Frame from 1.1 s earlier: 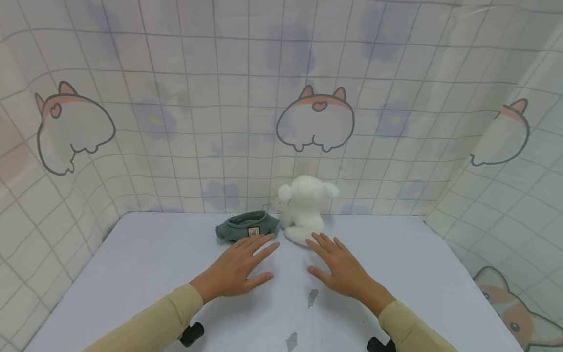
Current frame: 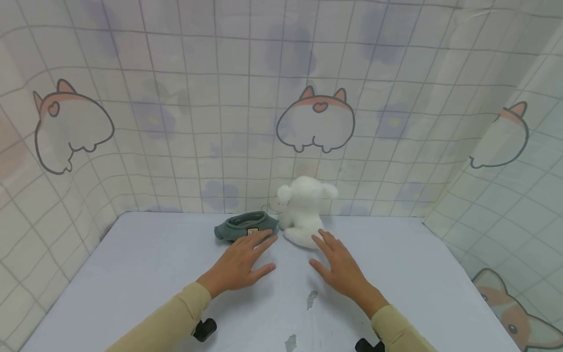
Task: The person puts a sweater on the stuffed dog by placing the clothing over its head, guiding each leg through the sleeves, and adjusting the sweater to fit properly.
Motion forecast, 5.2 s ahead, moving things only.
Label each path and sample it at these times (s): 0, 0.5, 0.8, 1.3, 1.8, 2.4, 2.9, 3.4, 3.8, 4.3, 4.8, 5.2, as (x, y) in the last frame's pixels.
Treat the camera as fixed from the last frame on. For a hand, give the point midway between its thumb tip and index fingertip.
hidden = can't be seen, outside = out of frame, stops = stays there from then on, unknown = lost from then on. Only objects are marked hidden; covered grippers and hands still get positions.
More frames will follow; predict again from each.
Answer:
left hand: (276, 247) (277, 244) (278, 242) (281, 237) (285, 232) (285, 228) (282, 228) (282, 224) (280, 219) (274, 213) stops
right hand: (310, 246) (313, 241) (314, 237) (315, 232) (312, 230) (310, 225) (307, 218) (309, 217) (316, 217) (316, 214) stops

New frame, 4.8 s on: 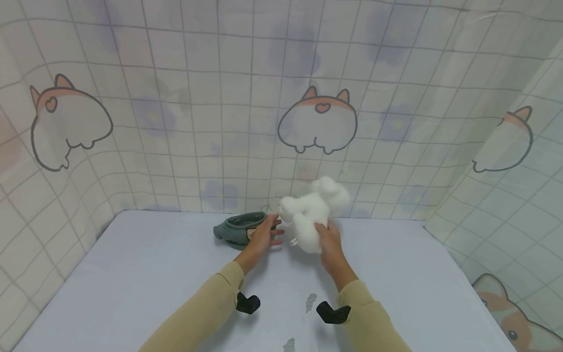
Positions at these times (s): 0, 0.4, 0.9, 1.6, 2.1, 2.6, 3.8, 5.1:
white plush dog: (311, 213) (307, 218) (302, 222) (306, 228) (307, 228) (312, 223) (309, 223) (305, 230)
left hand: (276, 213) (277, 214) (278, 212) (290, 217) (291, 220) (292, 220) (294, 229) (287, 240)
right hand: (314, 217) (312, 216) (310, 221) (316, 219) (312, 224) (317, 225) (314, 234) (318, 246)

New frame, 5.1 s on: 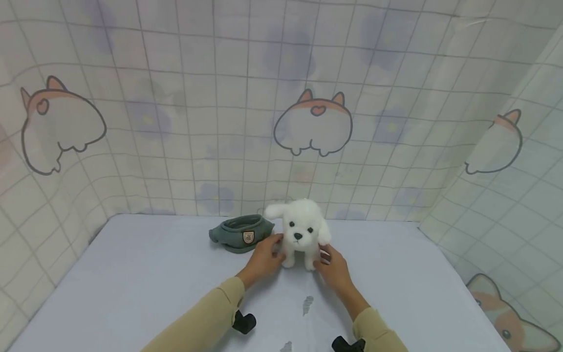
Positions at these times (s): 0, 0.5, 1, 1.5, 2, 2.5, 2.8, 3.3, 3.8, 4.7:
white plush dog: (301, 232) (302, 227) (302, 222) stops
left hand: (284, 242) (286, 237) (286, 231) (287, 228) (285, 230) (276, 235) (267, 233) (251, 230) (239, 228) (228, 221)
right hand: (314, 248) (314, 243) (315, 237) (315, 235) (316, 236) (313, 240) (304, 243) (285, 243) (271, 239) (265, 231)

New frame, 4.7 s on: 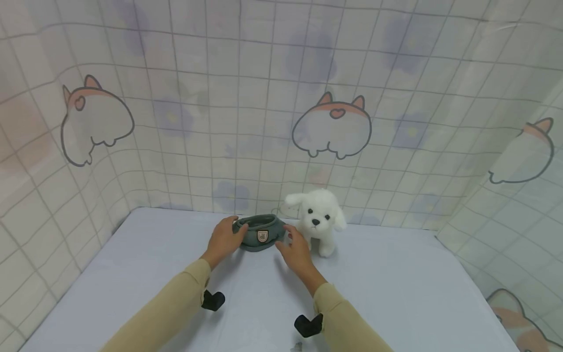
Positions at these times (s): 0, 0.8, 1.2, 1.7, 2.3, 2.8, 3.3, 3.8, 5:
small green sweater with badge: (259, 233) (260, 234) (259, 239) (259, 243) (262, 247) (269, 249) (281, 250) (297, 249) (316, 230)
left hand: (243, 219) (242, 222) (245, 227) (248, 234) (255, 238) (263, 239) (276, 240) (289, 239) (302, 218)
right hand: (280, 231) (280, 226) (275, 225) (274, 234) (275, 237) (282, 236) (294, 239) (310, 238) (330, 223)

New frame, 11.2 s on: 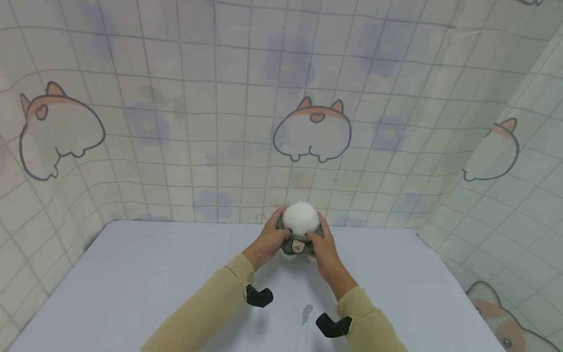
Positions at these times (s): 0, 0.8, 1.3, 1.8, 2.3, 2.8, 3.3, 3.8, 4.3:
left hand: (289, 219) (287, 221) (281, 212) (275, 212) (272, 216) (272, 220) (274, 219) (274, 226) (283, 232)
right hand: (308, 222) (309, 225) (319, 220) (324, 223) (326, 225) (324, 227) (325, 224) (314, 202) (298, 201)

